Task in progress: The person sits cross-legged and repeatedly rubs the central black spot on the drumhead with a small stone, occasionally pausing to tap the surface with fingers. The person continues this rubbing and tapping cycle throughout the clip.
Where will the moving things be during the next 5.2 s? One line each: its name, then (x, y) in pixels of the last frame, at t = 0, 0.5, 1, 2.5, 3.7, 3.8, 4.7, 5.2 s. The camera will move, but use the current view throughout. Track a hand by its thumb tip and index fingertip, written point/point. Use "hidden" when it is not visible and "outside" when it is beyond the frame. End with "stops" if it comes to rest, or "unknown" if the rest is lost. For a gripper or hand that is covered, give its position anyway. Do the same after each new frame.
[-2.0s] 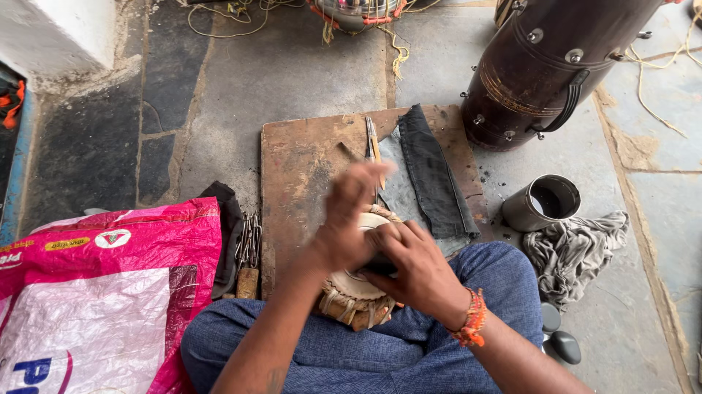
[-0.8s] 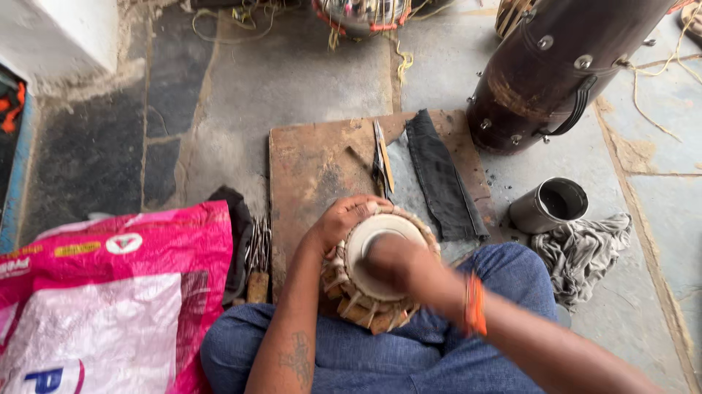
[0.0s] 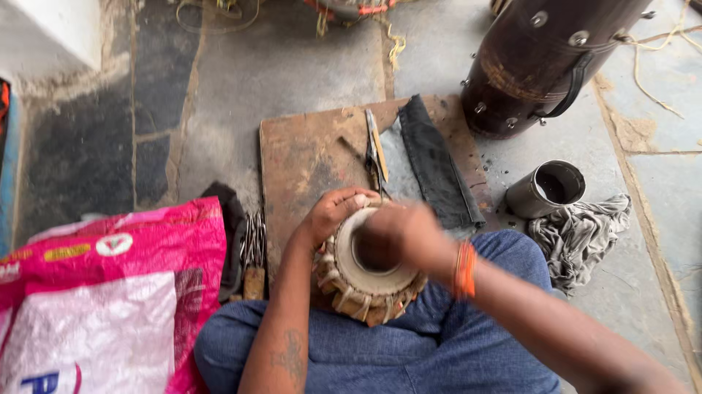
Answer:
small dark rubbing stone: (371, 243) (377, 243) hidden (380, 218) (383, 211) (384, 210) hidden hidden
right hand: (378, 250)/(370, 238) (369, 251)/(371, 239) (366, 295)/(363, 266) (370, 234)/(373, 222) (373, 248)/(376, 237) (379, 244)/(379, 232) (378, 260)/(378, 252) (386, 257)/(377, 248)

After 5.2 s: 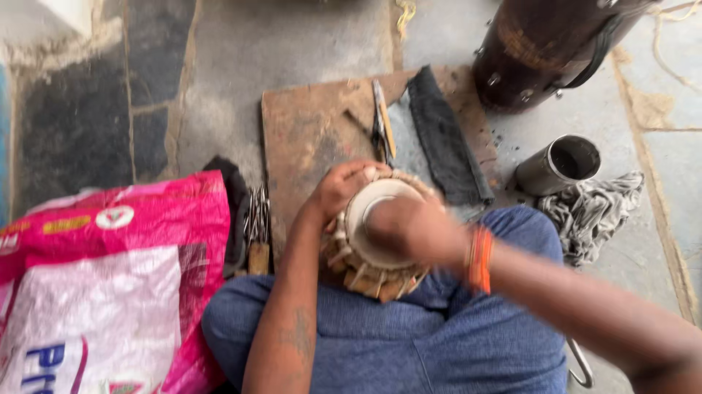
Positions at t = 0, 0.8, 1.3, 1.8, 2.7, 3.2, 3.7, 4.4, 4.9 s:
small dark rubbing stone: hidden hidden hidden (386, 220) (386, 206) (386, 199) hidden hidden hidden
right hand: (394, 233)/(385, 224) (387, 227)/(377, 216) (401, 250)/(386, 235) (386, 230)/(384, 219) (381, 260)/(380, 250) (375, 216)/(377, 203) (369, 264)/(375, 254) (371, 231)/(370, 223) (361, 255)/(363, 248)

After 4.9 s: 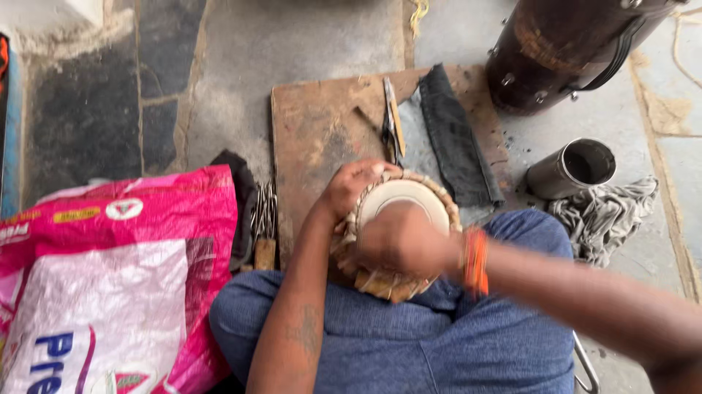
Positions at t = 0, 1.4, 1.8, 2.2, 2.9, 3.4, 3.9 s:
small dark rubbing stone: hidden hidden hidden (381, 177) (381, 183) (377, 187) (372, 191)
left hand: (381, 171)/(396, 173) (375, 162)/(392, 170) (376, 162)/(389, 170) (374, 166)/(392, 164) (373, 155)/(387, 163) (388, 355)/(406, 354) outside
right hand: (369, 254)/(371, 247) (365, 250)/(357, 243) (372, 217)/(361, 206) (367, 212)/(363, 205) (378, 204)/(375, 197) (374, 240)/(369, 233) (368, 205)/(364, 197)

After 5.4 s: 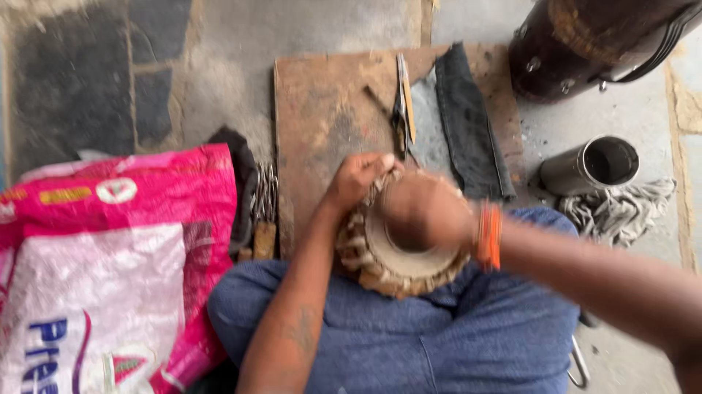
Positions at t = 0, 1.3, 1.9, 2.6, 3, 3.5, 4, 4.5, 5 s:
small dark rubbing stone: hidden hidden hidden hidden hidden hidden (404, 206) (394, 200) (385, 194)
left hand: (390, 157)/(400, 167) (409, 168)/(426, 171) (403, 166)/(414, 168) (407, 158)/(416, 167) (403, 163)/(413, 173) (404, 162)/(414, 174) (404, 160)/(414, 173) (404, 163)/(415, 173) (402, 168)/(412, 181)
right hand: (390, 227)/(374, 216) (409, 228)/(394, 215) (403, 245)/(396, 236) (415, 253)/(407, 249) (398, 276)/(390, 270) (423, 246)/(392, 234) (393, 219)/(385, 208) (388, 283)/(371, 271) (384, 227)/(374, 213)

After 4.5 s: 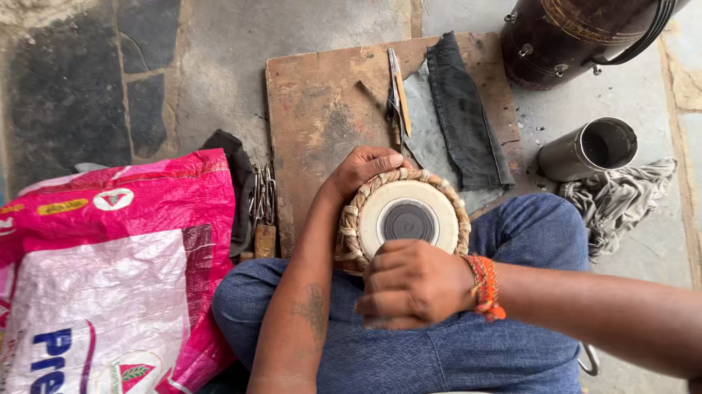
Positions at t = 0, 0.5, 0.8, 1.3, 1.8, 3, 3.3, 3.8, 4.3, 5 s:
small tabla drum: (403, 222) (404, 237) (405, 237) (406, 226) (403, 240) (406, 225) (406, 223) (403, 233) (408, 220) (404, 220)
small dark rubbing stone: (392, 194) (383, 189) (381, 188) (381, 189) (381, 190) hidden hidden (391, 179) hidden hidden
right hand: (391, 278)/(374, 267) (384, 222)/(373, 209) (384, 227)/(374, 214) (390, 284)/(378, 277) (389, 238)/(375, 230) (385, 259)/(376, 254) (384, 272)/(377, 267) (385, 210)/(384, 205) (383, 282)/(385, 275) (389, 248)/(381, 237)

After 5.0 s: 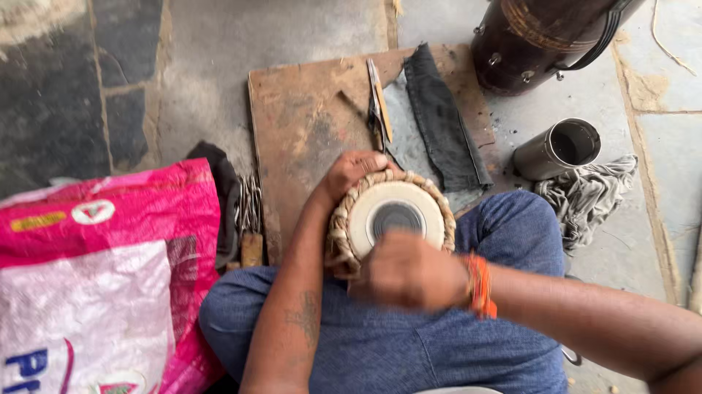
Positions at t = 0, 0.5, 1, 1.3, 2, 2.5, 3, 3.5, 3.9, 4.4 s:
small dark rubbing stone: hidden (398, 207) hidden hidden hidden (394, 180) (389, 186) (384, 192) (378, 198) hidden
left hand: (381, 160)/(393, 174) (377, 159)/(389, 172) (379, 161)/(390, 173) (378, 160)/(390, 173) (381, 160)/(393, 173) (378, 158)/(391, 169) (379, 159)/(389, 167) (433, 388)/(459, 383) (438, 376)/(459, 369) (437, 345)/(457, 339)
right hand: (376, 250)/(368, 240) (396, 214)/(394, 210) (378, 269)/(380, 264) (380, 263)/(382, 259) (395, 258)/(388, 250) (397, 214)/(398, 209) (364, 258)/(358, 248) (366, 238)/(359, 225) (365, 220)/(357, 206) (380, 252)/(369, 243)

